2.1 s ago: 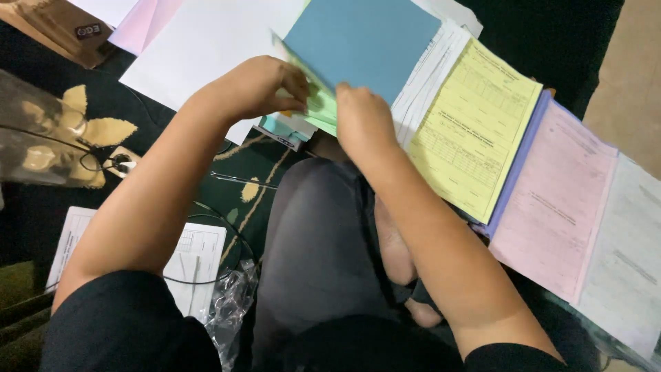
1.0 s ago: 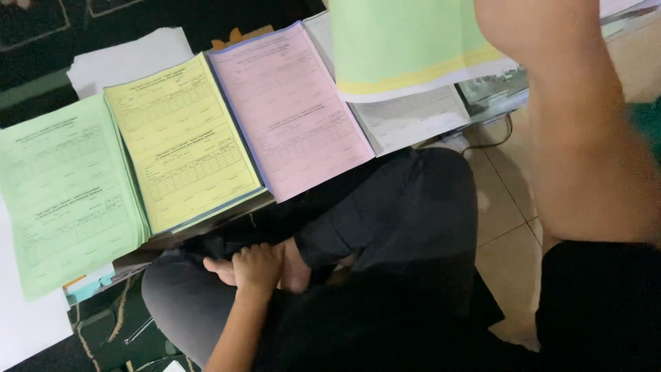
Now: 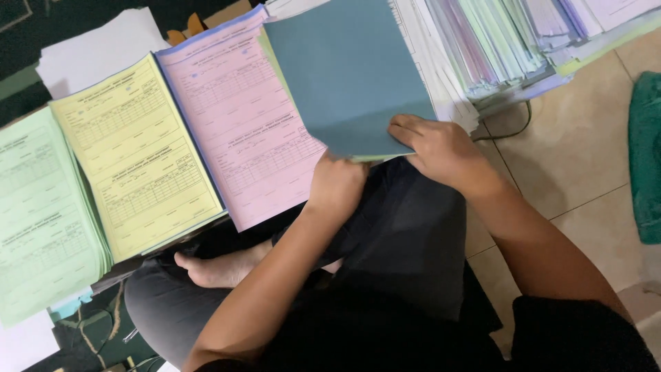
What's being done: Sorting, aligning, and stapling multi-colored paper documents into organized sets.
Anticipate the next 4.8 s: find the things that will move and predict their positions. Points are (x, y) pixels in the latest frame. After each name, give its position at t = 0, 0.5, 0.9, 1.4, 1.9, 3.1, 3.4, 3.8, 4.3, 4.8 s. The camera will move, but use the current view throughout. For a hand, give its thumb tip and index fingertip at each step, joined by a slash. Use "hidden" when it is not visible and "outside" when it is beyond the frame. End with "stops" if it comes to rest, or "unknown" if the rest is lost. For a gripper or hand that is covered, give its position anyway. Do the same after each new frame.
bundle of colored forms with blue cover sheet: (353, 81) (245, 70) (226, 124) (258, 80) (102, 158) (113, 125) outside outside (9, 159) (300, 48)
left hand: (368, 162)/(367, 164) (273, 217)/(259, 192) (256, 206)/(251, 209) (188, 215)/(163, 199) (153, 229)/(144, 234) (62, 252)/(48, 252) (72, 281)/(53, 262) (23, 308)/(20, 303) (179, 252)/(173, 244) (377, 147)/(373, 130)
right hand: (400, 144)/(390, 127) (325, 114)/(299, 100) (289, 181)/(268, 173) (312, 114)/(331, 115) (162, 200)/(169, 194) (163, 154)/(172, 142) (24, 208)/(12, 201) (52, 274)/(56, 267) (73, 127)/(115, 124) (343, 68)/(328, 60)

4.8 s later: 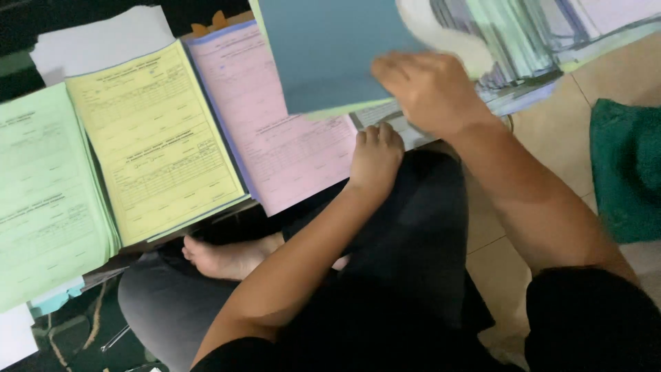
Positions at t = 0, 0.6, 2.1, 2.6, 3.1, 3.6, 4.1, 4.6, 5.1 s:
bundle of colored forms with blue cover sheet: (346, 52) (382, 65) (393, 72) (392, 66) (384, 72) (372, 54) (274, 104) (288, 87) (127, 127)
left hand: (390, 151)/(388, 135) (403, 166)/(392, 146) (387, 149)/(393, 150) (378, 150)/(381, 148) (385, 143)/(385, 143) (329, 180)/(314, 163) (292, 193)/(285, 190) (211, 187)/(201, 183) (165, 212)/(160, 213)
right hand: (384, 70)/(369, 64) (431, 138)/(414, 131) (423, 151)/(417, 137) (424, 142)/(423, 130) (422, 146)/(420, 131) (425, 118)/(438, 103) (336, 160)/(310, 150) (349, 115)/(358, 108) (196, 172)/(175, 161)

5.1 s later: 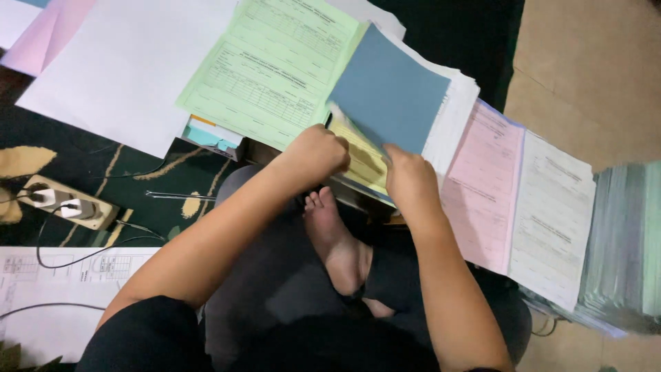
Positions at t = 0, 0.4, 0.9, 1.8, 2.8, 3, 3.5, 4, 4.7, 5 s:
bundle of colored forms with blue cover sheet: (395, 98) (421, 106) (291, 60) outside (595, 232) (601, 230) (627, 227) (494, 178) (491, 175) (503, 179)
left hand: (341, 165)/(333, 161) (320, 134)/(316, 122) (232, 132)/(227, 129) (555, 285)/(553, 274) (536, 280)/(533, 281) (552, 281)/(548, 286) (451, 268)/(461, 236) (440, 235)/(437, 240) (441, 250)/(436, 237) (478, 234)/(471, 235)
right hand: (401, 167)/(392, 145) (438, 165)/(443, 161) (296, 124)/(288, 111) outside (580, 307)/(570, 280) (567, 302)/(568, 282) (636, 278)/(631, 261) (492, 252)/(488, 231) (484, 249)/(484, 230) (491, 256)/(489, 235)

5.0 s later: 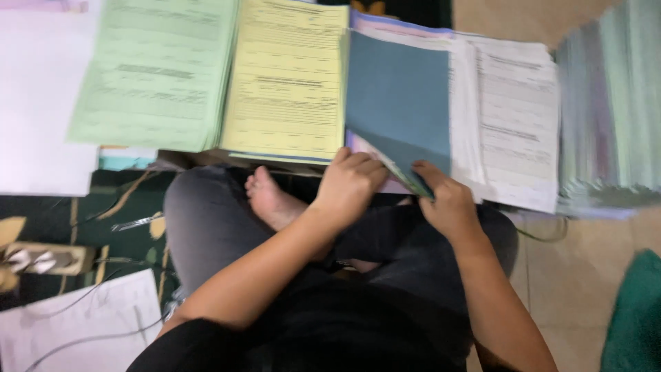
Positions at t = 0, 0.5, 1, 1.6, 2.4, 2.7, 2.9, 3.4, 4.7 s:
bundle of colored forms with blue cover sheet: (403, 109) (333, 1) (270, 67) (159, 3) (179, 45) (354, 41) outside (545, 125) (442, 109)
left hand: (388, 173)/(384, 176) (263, 162)/(255, 137) (259, 134)/(247, 144) (156, 158)/(145, 129) (132, 103)/(140, 107) (396, 233)/(403, 222) (507, 219)/(510, 208) (488, 203)/(481, 203) (398, 192)/(394, 193)
right hand: (424, 189)/(415, 169) (382, 73)/(369, 52) (284, 152)/(287, 129) (194, 57)/(190, 48) (190, 100)/(204, 103) (490, 57)/(493, 55) outside (548, 202)/(539, 186) (460, 185)/(443, 166)

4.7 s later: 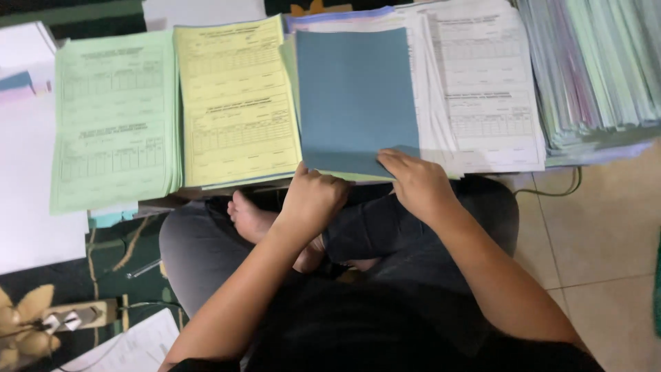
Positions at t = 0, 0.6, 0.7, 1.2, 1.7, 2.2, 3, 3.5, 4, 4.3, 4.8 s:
bundle of colored forms with blue cover sheet: (362, 101) (324, 29) (222, 36) (213, 99) (215, 101) (213, 103) (86, 81) (96, 130) (112, 114) (341, 69) (479, 88)
left hand: (344, 188)/(340, 189) (244, 199)/(229, 171) (242, 195)/(229, 177) (237, 190)/(221, 184) (230, 190)/(220, 186) (222, 188)/(214, 194) (115, 212)/(100, 191) (79, 218)/(79, 215) (35, 255)/(38, 246) (392, 234)/(399, 213) (460, 192)/(459, 183)
right hand: (398, 168)/(378, 154) (373, 53)/(377, 38) (294, 85)/(272, 65) (257, 164)/(256, 151) (254, 167)/(253, 156) (252, 172)/(252, 158) (125, 114)/(121, 105) (141, 184)/(134, 182) (124, 163)/(138, 165) (490, 59)/(507, 53) (501, 155)/(490, 146)

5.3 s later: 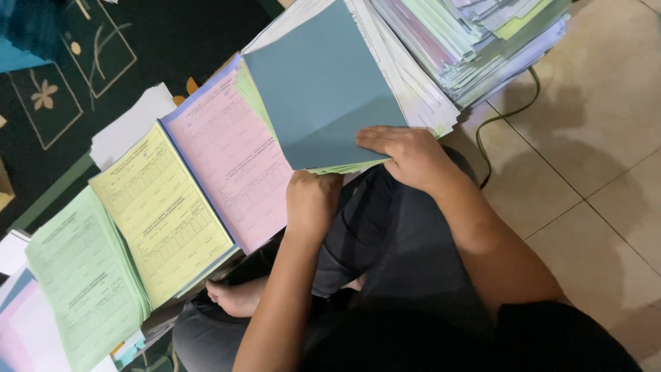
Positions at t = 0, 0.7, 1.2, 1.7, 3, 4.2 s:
bundle of colored forms with blue cover sheet: (325, 91) (327, 81) (324, 84) (321, 83) (211, 127) (131, 217)
left hand: (334, 175)/(340, 182) (347, 170)/(339, 166) (346, 168)/(344, 163) (351, 168)/(339, 167) (278, 234)/(266, 219) (182, 269)/(184, 279)
right hand: (389, 148)/(357, 138) (371, 158)/(362, 140) (371, 154)/(362, 141) (366, 159)/(362, 146) (275, 148)/(255, 150) (199, 248)/(186, 239)

